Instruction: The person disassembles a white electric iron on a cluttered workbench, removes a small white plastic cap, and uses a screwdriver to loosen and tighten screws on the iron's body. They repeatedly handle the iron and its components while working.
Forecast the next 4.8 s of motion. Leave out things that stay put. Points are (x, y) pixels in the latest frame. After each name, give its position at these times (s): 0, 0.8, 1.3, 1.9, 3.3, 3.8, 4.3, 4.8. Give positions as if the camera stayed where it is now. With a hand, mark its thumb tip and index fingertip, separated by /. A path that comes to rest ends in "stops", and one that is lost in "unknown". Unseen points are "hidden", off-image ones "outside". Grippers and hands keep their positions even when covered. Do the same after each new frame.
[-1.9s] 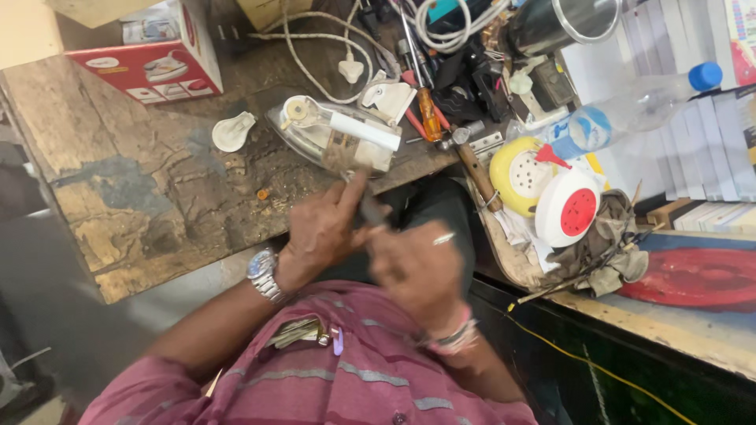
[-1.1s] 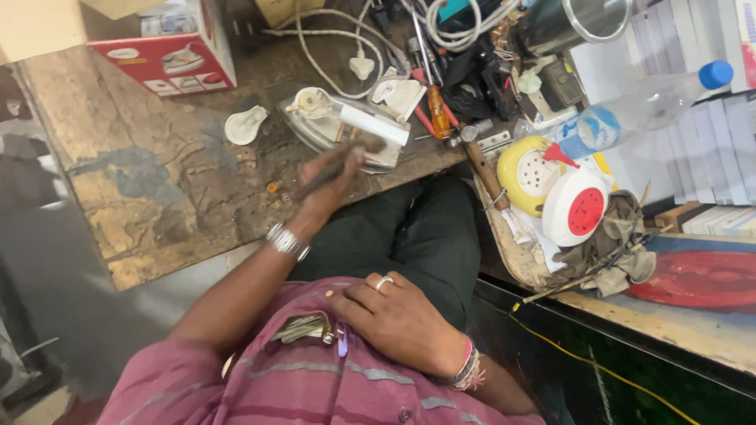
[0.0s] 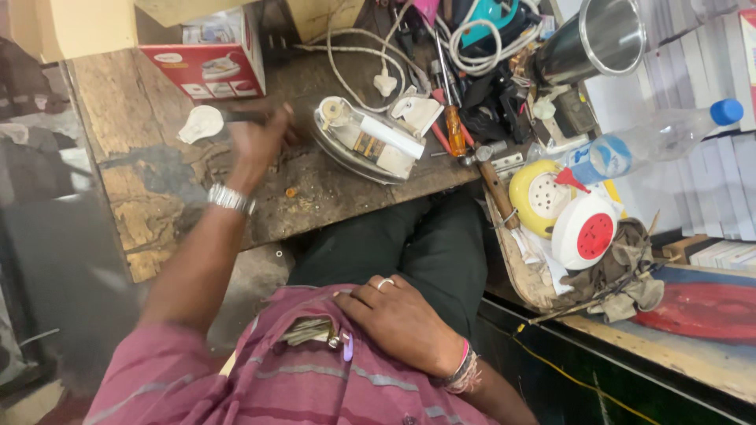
black-handled brush: (260, 118) (350, 227) (292, 156) (428, 58) (320, 58) (300, 70) (259, 97) (220, 122)
left hand: (286, 106)/(288, 120) (370, 213)/(369, 204) (314, 152)/(308, 144) (435, 91)/(416, 80) (324, 64)/(301, 60) (347, 64)/(342, 68) (292, 62)/(289, 56) (239, 113)/(237, 107)
right hand: (360, 318)/(340, 297) (363, 316)/(343, 295) (364, 311)/(346, 291) (368, 312)/(348, 290) (371, 308)/(356, 287) (367, 309)/(348, 286) (340, 262)/(337, 246) (347, 283)/(343, 253)

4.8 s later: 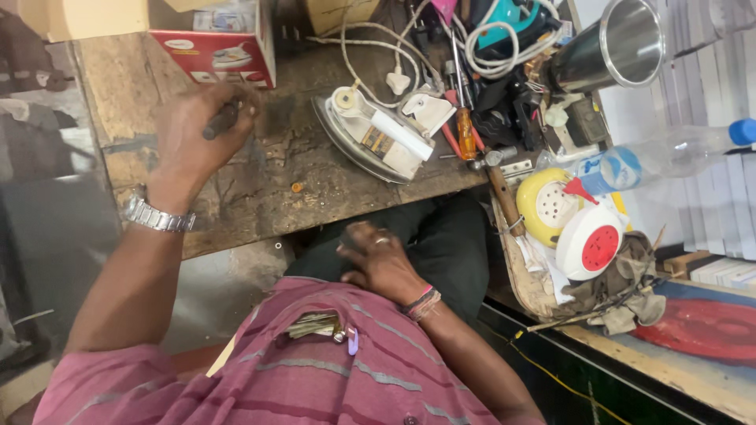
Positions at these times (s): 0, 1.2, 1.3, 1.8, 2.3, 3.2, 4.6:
white electric iron: (374, 135) (368, 135) (363, 126) (362, 114) (355, 112) stops
black-handled brush: (227, 117) (257, 118) stops
orange-handled screwdriver: (462, 111) (462, 111) (457, 108) (456, 120) (410, 201) (408, 190) (403, 192)
left hand: (245, 108)/(243, 102) (361, 131)/(359, 112) (355, 122)/(352, 104) (343, 113)/(348, 92) (339, 118)/(348, 87) (340, 117)/(353, 85) (339, 116)/(355, 80)
right hand: (345, 281)/(342, 251) (447, 162)/(453, 147) (453, 150)/(464, 127) (448, 152)/(465, 124) (409, 224)/(420, 204) (404, 205)/(412, 184) (401, 209)/(407, 189)

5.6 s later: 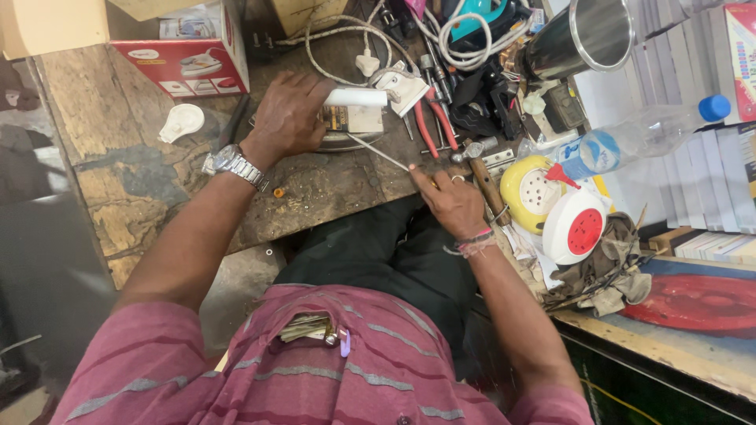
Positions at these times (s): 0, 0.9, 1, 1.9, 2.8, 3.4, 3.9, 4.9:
orange-handled screwdriver: (405, 168) (396, 179) (394, 180) (387, 180) (403, 92) (341, 72) (334, 83) (334, 89)
left hand: (317, 118)/(332, 88) (321, 122)/(332, 84) (321, 122)/(331, 87) (326, 138)/(331, 87) (343, 125)/(353, 102) (339, 118)/(331, 109) (339, 118)/(334, 106) (348, 110)/(336, 107)
right hand: (422, 186)/(411, 168) (402, 203)/(405, 180) (400, 205)/(402, 182) (396, 182)/(379, 177) (391, 102)/(411, 52) (345, 76)/(324, 28) (319, 44)/(313, 31) (321, 73)/(328, 51)

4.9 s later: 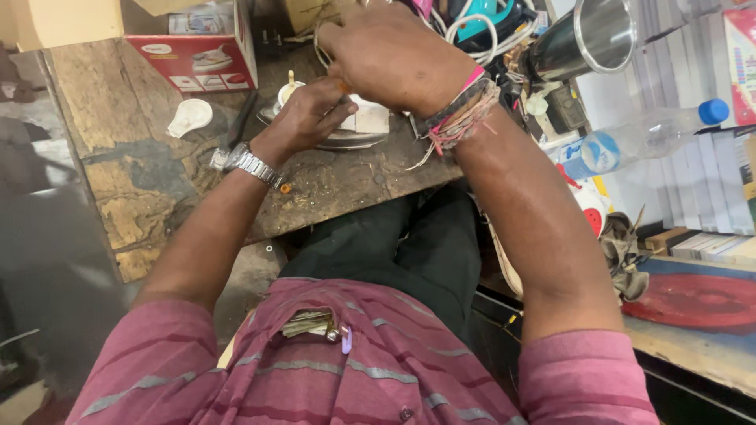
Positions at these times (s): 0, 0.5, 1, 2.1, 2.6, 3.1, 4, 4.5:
white electric iron: (340, 123) (336, 122) (329, 121) (322, 112) (333, 115) (337, 116) (332, 120) (335, 125)
orange-handled screwdriver: (344, 86) (330, 53) (347, 76) (370, 111) (346, 111) (339, 101) (349, 73) (349, 66)
left hand: (355, 107)/(342, 104) (335, 116)/(333, 113) (337, 125)/(337, 108) (351, 147)/(362, 121) (353, 140)/(359, 114) (348, 135)/(350, 117) (349, 122)/(349, 112) (348, 123)/(356, 105)
right hand: (331, 70)/(339, 49) (301, 27)/(312, 59) (312, 35)/(310, 51) (344, 104)/(355, 93) outside unknown

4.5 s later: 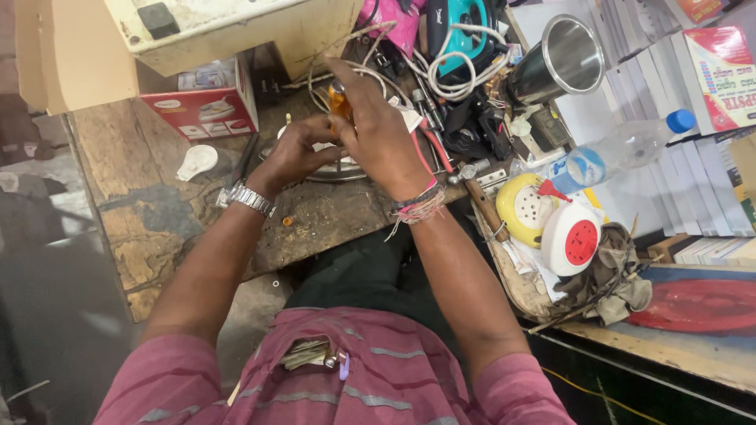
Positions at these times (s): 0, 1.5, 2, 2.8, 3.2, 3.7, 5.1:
orange-handled screwdriver: (339, 106) (344, 118) (341, 113) (352, 109) (342, 109) hidden (339, 123)
right hand: (331, 120)/(332, 53) (347, 70)/(333, 75) (332, 64)/(326, 90) (353, 77)/(344, 88) (318, 102)/(334, 89) (328, 116)/(325, 95) (335, 110)/(335, 87)

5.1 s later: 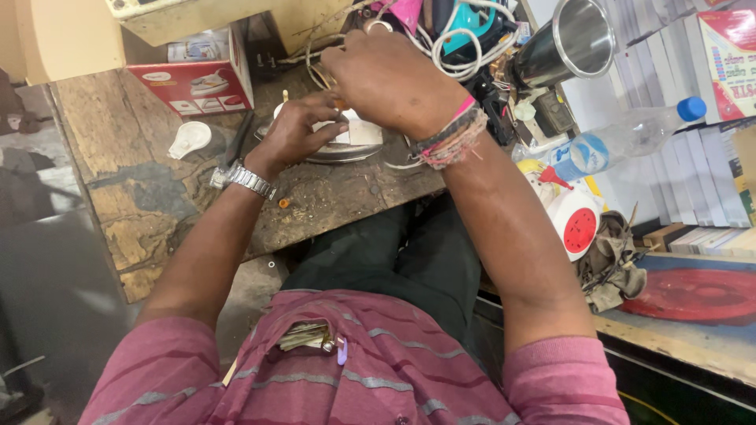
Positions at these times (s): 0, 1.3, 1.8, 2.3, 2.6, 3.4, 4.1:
orange-handled screwdriver: (339, 102) (328, 73) (322, 83) hidden hidden hidden (376, 109)
left hand: (344, 128)/(343, 120) (343, 129)/(339, 121) (342, 127)/(343, 111) (344, 127)/(344, 114) (343, 128)/(343, 116) (345, 132)/(341, 123) (330, 112)/(334, 95)
right hand: (334, 87)/(335, 63) (292, 59)/(314, 53) (310, 100)/(307, 46) (321, 84)/(323, 53) (328, 88)/(339, 51) (336, 97)/(331, 86) (358, 113)/(380, 61)

